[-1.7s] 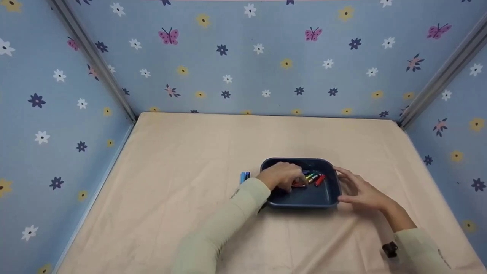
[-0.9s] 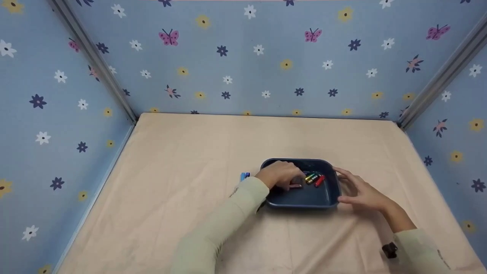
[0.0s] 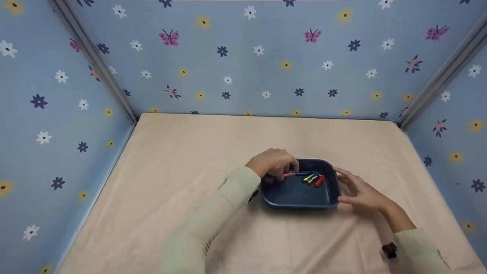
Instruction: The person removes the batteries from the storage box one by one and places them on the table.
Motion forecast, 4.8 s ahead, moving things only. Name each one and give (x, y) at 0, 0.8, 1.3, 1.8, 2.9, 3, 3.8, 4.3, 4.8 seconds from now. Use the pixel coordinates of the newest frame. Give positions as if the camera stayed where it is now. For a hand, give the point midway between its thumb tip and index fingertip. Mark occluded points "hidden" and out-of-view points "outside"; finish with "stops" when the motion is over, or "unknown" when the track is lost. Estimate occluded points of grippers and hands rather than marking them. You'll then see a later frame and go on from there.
red and silver battery: (288, 174) (269, 166) (259, 163) (245, 160) (239, 172) (239, 173) (239, 179) stops
left hand: (283, 173) (264, 165) (255, 162) (240, 158) (234, 169) (234, 170) (235, 177) (236, 175) (236, 164)

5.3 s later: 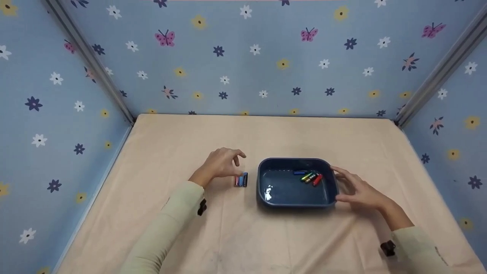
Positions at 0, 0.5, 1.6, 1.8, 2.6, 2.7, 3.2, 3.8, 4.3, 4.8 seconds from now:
left hand: (240, 161) (250, 162) (275, 163) (281, 164) (300, 171) (301, 172) (305, 177) (303, 177) stops

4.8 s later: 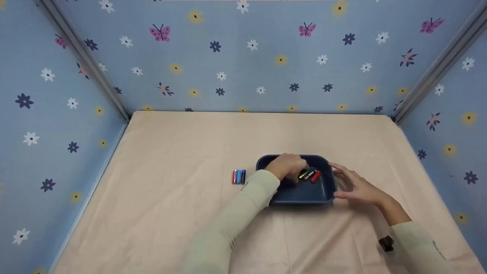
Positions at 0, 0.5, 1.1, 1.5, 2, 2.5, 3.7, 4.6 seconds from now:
green and gold battery: (303, 175) (300, 178) (299, 179) (298, 177) (299, 173) (296, 171) (247, 161) (232, 162)
left hand: (298, 174) (294, 175) (292, 176) (292, 175) (292, 170) (290, 168) (241, 159) (227, 160)

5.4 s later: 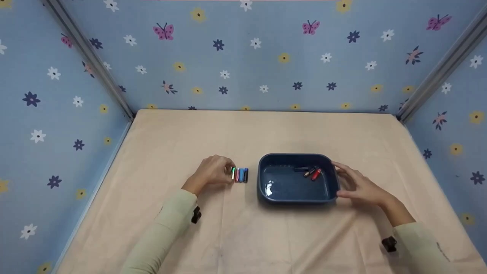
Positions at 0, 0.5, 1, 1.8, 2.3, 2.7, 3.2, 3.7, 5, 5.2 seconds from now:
left hand: (228, 171) (227, 171) (227, 168) (236, 160) (248, 156) (259, 154) (271, 155) (286, 158) (296, 167) (295, 168)

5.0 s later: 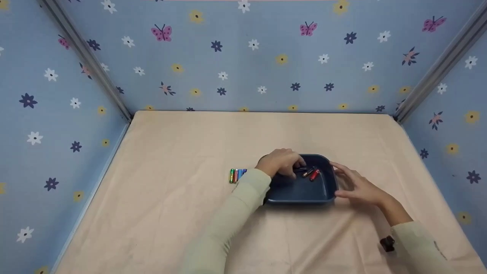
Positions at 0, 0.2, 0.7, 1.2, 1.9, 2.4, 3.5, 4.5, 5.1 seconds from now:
dark navy battery: (301, 170) (301, 170) (299, 172) (300, 173) (297, 175) (297, 175) (293, 166) (267, 160) (250, 157)
left hand: (294, 168) (294, 168) (294, 172) (295, 173) (291, 170) (290, 173) (286, 164) (261, 159) (244, 155)

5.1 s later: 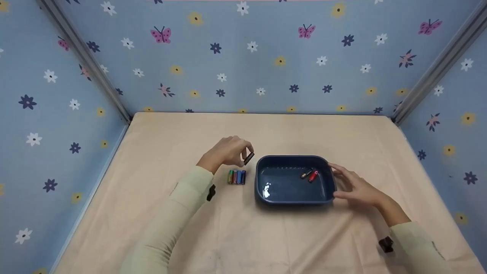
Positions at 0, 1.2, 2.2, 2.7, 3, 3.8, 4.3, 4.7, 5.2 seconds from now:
dark navy battery: (249, 158) (226, 160) (227, 176) stops
left hand: (243, 156) (220, 158) (221, 174) (220, 173) (220, 172) (223, 161) (235, 159) (246, 156) (259, 156)

